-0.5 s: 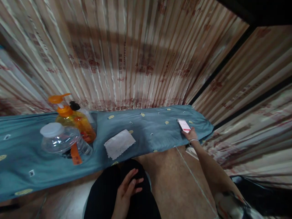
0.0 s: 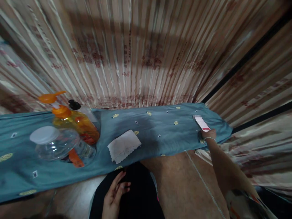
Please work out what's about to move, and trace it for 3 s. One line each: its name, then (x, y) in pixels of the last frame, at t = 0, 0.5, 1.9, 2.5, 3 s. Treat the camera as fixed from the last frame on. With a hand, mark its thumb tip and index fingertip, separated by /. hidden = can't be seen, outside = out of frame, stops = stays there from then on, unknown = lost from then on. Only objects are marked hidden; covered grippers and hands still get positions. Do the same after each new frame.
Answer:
smartphone: (202, 124) (203, 132) stops
clear plastic water bottle: (65, 148) (65, 148) (71, 151) (61, 158) (61, 158)
orange soap bottle: (80, 126) (80, 126) (72, 121) (83, 122) (88, 126)
orange pump head: (57, 105) (57, 105) (57, 105) (69, 107) (76, 107)
white bottle cap: (45, 134) (45, 134) (63, 131) (61, 131) (61, 131)
right hand: (199, 126)/(203, 125) (175, 187)/(179, 169) (68, 124)/(69, 107) (76, 125)/(77, 113) (82, 128)/(85, 114)

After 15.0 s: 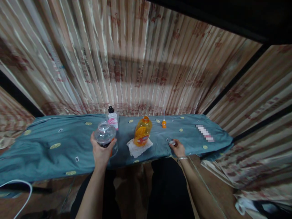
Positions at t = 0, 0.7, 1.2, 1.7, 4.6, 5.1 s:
clear plastic water bottle: (106, 139) (107, 139) (108, 136) (109, 131) (112, 140) (110, 141)
left hand: (114, 138)/(94, 130) (110, 141)/(106, 138) (104, 140)/(102, 136) (99, 140)/(108, 137) (96, 147)/(96, 145) (94, 147)/(93, 146)
right hand: (169, 142)/(171, 142) (109, 156)/(119, 130) (99, 143)/(109, 122) (93, 135)/(114, 114) (136, 138)/(143, 129) (136, 140)/(142, 129)

